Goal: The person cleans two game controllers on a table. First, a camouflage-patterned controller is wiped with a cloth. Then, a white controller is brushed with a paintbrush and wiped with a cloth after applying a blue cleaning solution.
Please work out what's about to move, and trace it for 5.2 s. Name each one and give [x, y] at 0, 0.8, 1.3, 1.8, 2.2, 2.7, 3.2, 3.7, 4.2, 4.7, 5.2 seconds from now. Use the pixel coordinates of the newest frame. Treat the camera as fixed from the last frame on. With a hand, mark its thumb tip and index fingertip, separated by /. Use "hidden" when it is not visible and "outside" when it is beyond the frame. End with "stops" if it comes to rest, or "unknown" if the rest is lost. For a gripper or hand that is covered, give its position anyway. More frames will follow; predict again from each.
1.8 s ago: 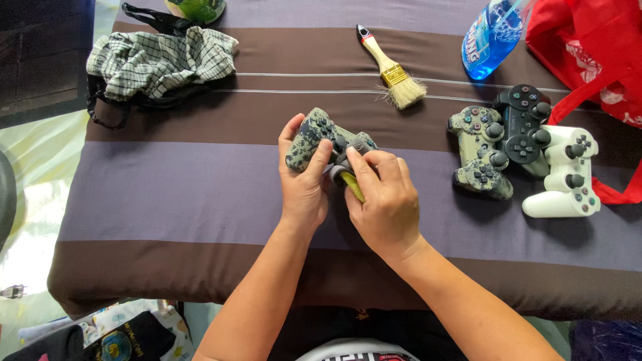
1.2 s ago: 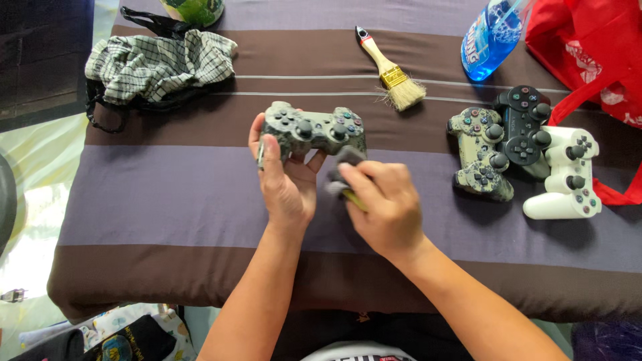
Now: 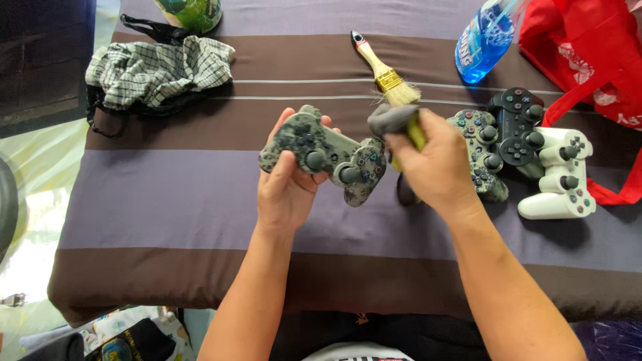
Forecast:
camouflage game controller: [329, 152] [337, 156] [323, 150] [322, 176] [319, 171] [333, 159] [331, 163] [335, 153] [359, 182] [312, 168] [340, 178]
gray and yellow cloth: [399, 128] [367, 186] [407, 205] [363, 178] [363, 176] [355, 193] [366, 186] [426, 154] [391, 158] [341, 194] [392, 167]
left hand: [287, 154]/[290, 111] [321, 156]/[338, 136] [324, 159]/[292, 120] [324, 218]/[299, 158] [314, 215]/[299, 162] [304, 208]/[308, 166] [299, 205]/[302, 168] [334, 185]/[313, 155] [347, 213]/[350, 162] [301, 187]/[316, 159] [318, 185]/[332, 160]
right hand: [385, 134]/[386, 121] [352, 199]/[347, 152] [441, 172]/[429, 160] [353, 207]/[337, 176] [350, 204]/[330, 167] [340, 222]/[323, 183] [376, 211]/[360, 179] [425, 151]/[432, 134] [379, 133]/[363, 130] [340, 196]/[318, 166] [370, 144]/[368, 133]

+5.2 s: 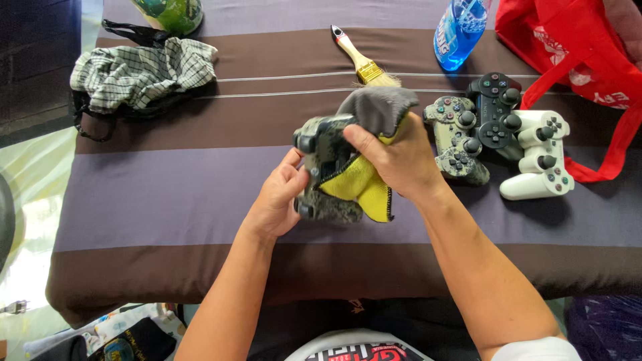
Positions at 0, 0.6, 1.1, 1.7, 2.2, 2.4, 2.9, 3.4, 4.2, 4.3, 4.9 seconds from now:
camouflage game controller: [323, 165] [311, 150] [313, 143] [318, 183] [307, 164] [310, 155] [312, 181] [302, 183] [305, 156] [311, 156] [324, 164]
gray and yellow cloth: [371, 150] [352, 221] [325, 200] [364, 149] [354, 194] [349, 157] [340, 169] [324, 167] [348, 144] [352, 159] [335, 142]
left hand: [301, 173]/[317, 149] [293, 161]/[329, 146] [293, 154]/[324, 147] [269, 153]/[332, 165] [276, 147]/[277, 143] [287, 147]/[288, 147] [312, 170]/[295, 132] [286, 148]/[277, 144] [256, 145]/[278, 150] [268, 151]/[284, 149] [323, 170]/[331, 158]
right hand: [348, 129]/[346, 119] [345, 216]/[338, 192] [329, 219]/[311, 184] [353, 168]/[347, 129] [350, 177]/[333, 146] [350, 173]/[369, 116] [345, 179]/[333, 157] [326, 201]/[311, 175] [341, 172]/[344, 131] [346, 160]/[350, 114] [348, 170]/[342, 134]

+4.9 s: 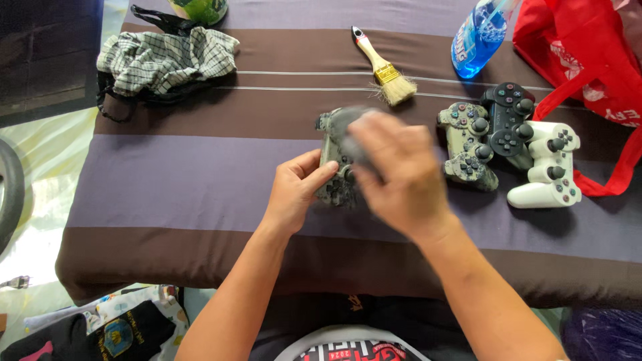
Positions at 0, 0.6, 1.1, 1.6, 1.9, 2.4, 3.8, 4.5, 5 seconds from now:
camouflage game controller: [336, 158] [316, 139] [325, 143] [334, 152] [342, 167] [337, 172] [308, 153] [310, 119] [287, 35]
gray and yellow cloth: [351, 135] [367, 148] [404, 151] [357, 156] [381, 142] [391, 145] [359, 203] [402, 179] [402, 179]
left hand: [335, 164]/[342, 154] [317, 151]/[315, 132] [327, 161]/[316, 146] [334, 170]/[331, 148] [340, 187]/[339, 155] [323, 185]/[332, 158] [285, 150]/[307, 136] [275, 122]/[273, 117] [262, 75]/[230, 35]
right hand: [360, 165]/[359, 128] [343, 185]/[341, 156] [415, 135]/[417, 110] [365, 184]/[352, 158] [379, 156]/[374, 129] [406, 128]/[382, 121] [368, 197]/[357, 184] [333, 149]/[345, 109] [311, 51]/[312, 30]

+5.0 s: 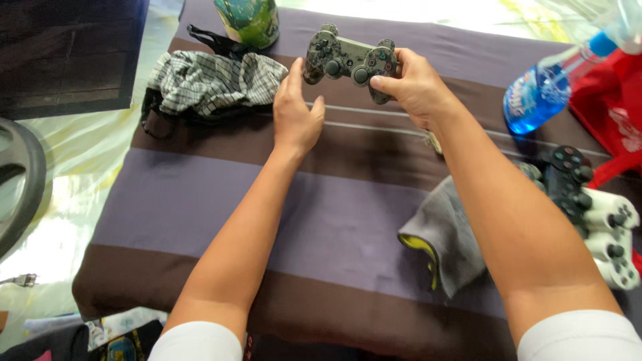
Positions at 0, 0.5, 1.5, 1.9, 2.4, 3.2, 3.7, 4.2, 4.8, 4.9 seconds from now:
camouflage game controller: [351, 62] [338, 47] [324, 30] stops
gray and yellow cloth: [446, 236] [446, 236] [446, 236] [446, 236] [474, 203] [419, 174] [419, 174] [572, 111] [593, 177] [593, 177]
white game controller: [610, 236] [610, 236] [610, 236] [610, 236] [622, 217] [521, 145] [371, 125] [370, 107] [394, 126] [393, 126]
left hand: [319, 98]/[295, 57] [310, 76]/[285, 41] [424, 153]/[421, 115] [406, 128]/[401, 109] [471, 245]/[481, 193] [419, 122]/[412, 102] [337, 102]/[348, 113] [333, 102]/[347, 111] [368, 123]/[371, 128] [368, 122]/[371, 125]
right hand: [373, 81]/[375, 60] [361, 51]/[357, 56] [461, 99]/[494, 78] [593, 99]/[608, 83] [600, 231]/outside [492, 185]/[544, 132] [427, 145]/[446, 98] [618, 105]/[628, 84] [516, 119]/[532, 113] [487, 94]/[508, 87]

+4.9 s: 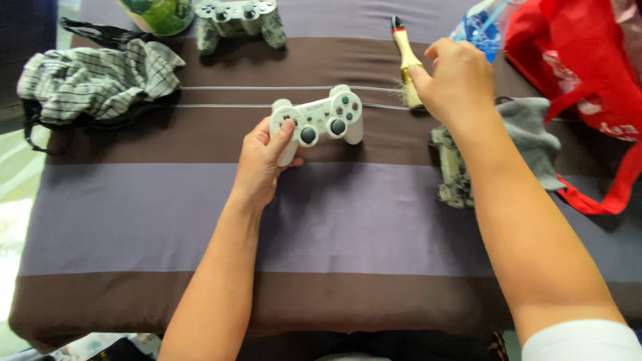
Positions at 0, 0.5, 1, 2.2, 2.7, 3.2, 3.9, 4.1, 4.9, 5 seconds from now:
white game controller: [316, 120] [301, 113] [302, 108] [299, 106] [309, 111] [317, 118] [316, 109] [307, 105] [300, 104] [299, 105]
wooden-handled paintbrush: [408, 62] [413, 71] [377, 142] [358, 158] [359, 155] [418, 132] [370, 156] [369, 148] [333, 196] [338, 187]
left hand: [289, 120]/[297, 121] [281, 122]/[285, 115] [294, 135]/[286, 116] [284, 136]/[286, 108] [306, 157]/[294, 110] [317, 165]/[310, 121] [321, 167]/[302, 110] [291, 135]/[293, 103] [264, 124]/[283, 102] [257, 126]/[281, 103]
right hand: [413, 72]/[434, 61] [397, 91]/[400, 66] [343, 134]/[364, 117] [347, 159]/[329, 125] [338, 158]/[328, 126] [387, 130]/[391, 114] [339, 154]/[345, 136] [345, 135]/[352, 114] [301, 183]/[299, 168] [314, 162]/[308, 149]

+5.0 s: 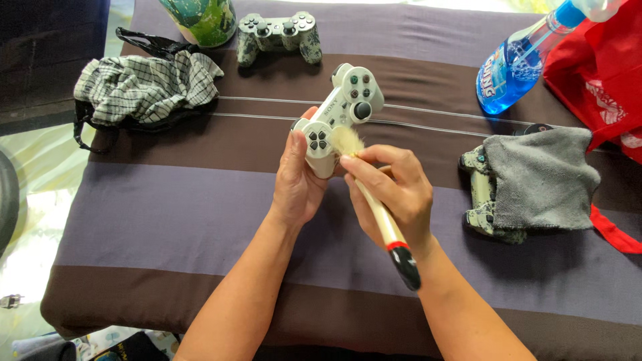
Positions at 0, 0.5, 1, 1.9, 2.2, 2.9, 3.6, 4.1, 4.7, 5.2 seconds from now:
white game controller: [338, 114] [339, 125] [348, 137] [351, 166] [342, 145] [342, 153] [333, 135] [316, 129] [324, 132] [326, 134]
wooden-handled paintbrush: [373, 199] [400, 173] [453, 153] [441, 141] [397, 176] [422, 166] [390, 189] [391, 181] [436, 162] [397, 182]
left hand: [294, 133]/[316, 111] [292, 134]/[325, 120] [316, 141]/[337, 126] [343, 160]/[355, 160] [322, 140]/[340, 144] [327, 147]/[341, 134] [316, 131]/[328, 118] [308, 131]/[310, 113] [327, 146]/[321, 130] [318, 142]/[335, 130]
right hand: [350, 172]/[346, 159] [372, 155]/[372, 142] [425, 138]/[432, 119] [433, 134]/[418, 119] [370, 170]/[370, 151] [392, 153]/[400, 134] [358, 184]/[360, 165] [361, 179]/[356, 160] [405, 153]/[409, 135] [370, 158]/[374, 144]

